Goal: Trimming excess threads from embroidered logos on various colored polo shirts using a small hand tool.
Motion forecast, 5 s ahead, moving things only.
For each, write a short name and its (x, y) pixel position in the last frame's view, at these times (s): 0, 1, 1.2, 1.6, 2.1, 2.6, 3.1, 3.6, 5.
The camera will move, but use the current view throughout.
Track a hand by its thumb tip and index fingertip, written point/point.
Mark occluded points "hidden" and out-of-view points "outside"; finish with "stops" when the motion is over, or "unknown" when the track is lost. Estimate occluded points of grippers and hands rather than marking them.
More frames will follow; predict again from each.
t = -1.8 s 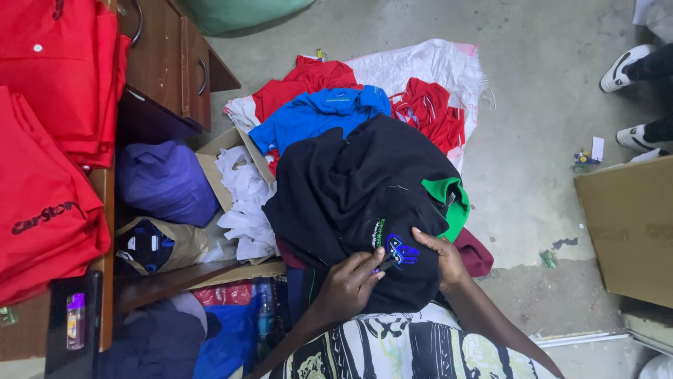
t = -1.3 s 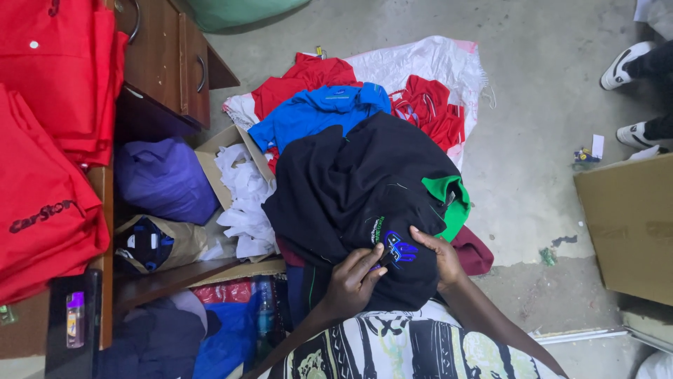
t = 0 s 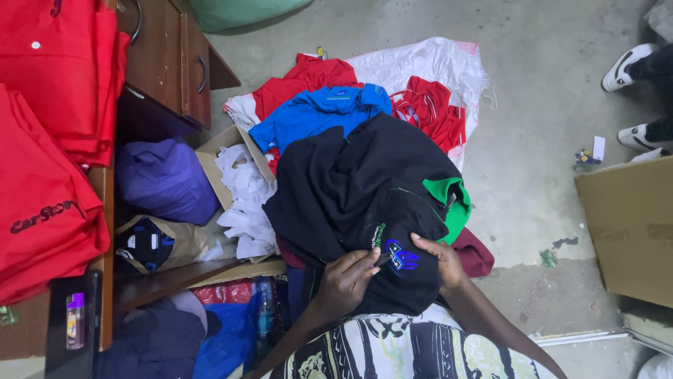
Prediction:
right hand: (418, 239)/(404, 245) (419, 244)/(408, 241) (420, 238)/(408, 246) (419, 237)/(407, 247) (418, 238)/(409, 240) (419, 238)/(408, 241) (419, 239)/(410, 238) (424, 239)/(417, 235) (422, 237)/(410, 241)

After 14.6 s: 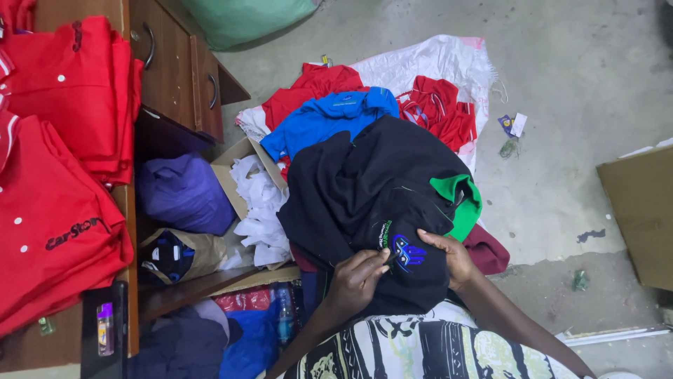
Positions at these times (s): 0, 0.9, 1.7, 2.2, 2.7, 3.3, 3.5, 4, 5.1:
small purple thread snips: (386, 262) (374, 299) (339, 238) (392, 268) stops
left hand: (384, 268)/(388, 254) (399, 312)/(386, 306) (347, 230)/(344, 214) (398, 276)/(393, 246) (397, 272)/(396, 249) (397, 271)/(396, 250) (395, 269)/(397, 249) stops
right hand: (424, 235)/(409, 243) (426, 240)/(413, 243) (433, 221)/(424, 218) (429, 223)/(412, 230) (430, 225)/(415, 232) (427, 228)/(413, 234) (427, 228)/(411, 236) (428, 229)/(412, 236) (428, 235)/(414, 236)

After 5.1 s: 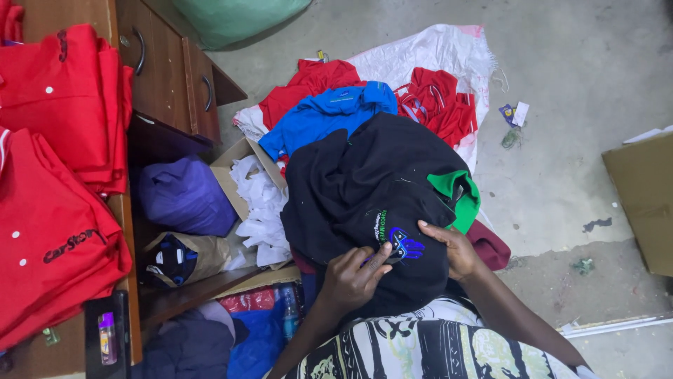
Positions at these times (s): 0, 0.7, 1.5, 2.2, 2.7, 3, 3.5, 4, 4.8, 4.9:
left hand: (388, 265)/(389, 244) (383, 263)/(380, 243) (385, 264)/(382, 246) (391, 267)/(390, 249) (396, 275)/(394, 253) (399, 276)/(394, 253) (395, 272)/(388, 248) (389, 270)/(387, 249) stops
right hand: (427, 229)/(413, 230) (426, 233)/(412, 234) (421, 239)/(409, 230) (418, 248)/(408, 228) (419, 268)/(418, 230) (418, 265)/(416, 237) (413, 260)/(417, 228) (409, 261)/(411, 235) stops

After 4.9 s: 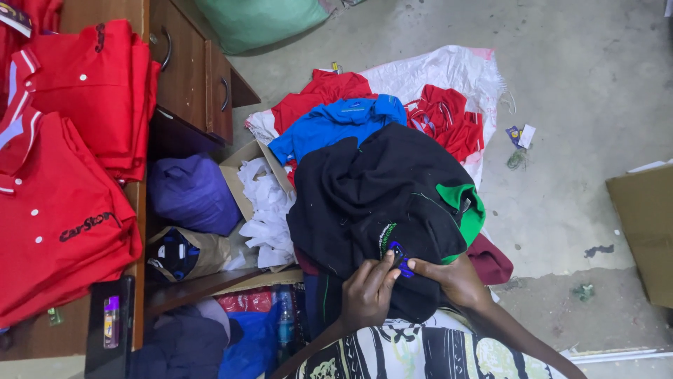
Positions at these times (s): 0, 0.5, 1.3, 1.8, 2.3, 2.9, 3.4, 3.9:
small purple thread snips: (395, 264) (389, 274) (385, 241) (389, 246) (388, 243) (389, 243) (381, 247) (381, 248)
left hand: (396, 273)/(391, 253) (400, 278)/(392, 251) (388, 247)/(383, 228) (396, 249)/(390, 228) (390, 252)/(385, 230) (391, 250)/(391, 232) (384, 251)/(381, 234) (381, 250)/(382, 238)
right hand: (414, 266)/(416, 240) (433, 260)/(432, 263) (439, 270)/(419, 248) (452, 289)/(433, 268) (440, 276)/(424, 255) (444, 279)/(429, 260) (434, 282)/(424, 262) (429, 282)/(430, 279)

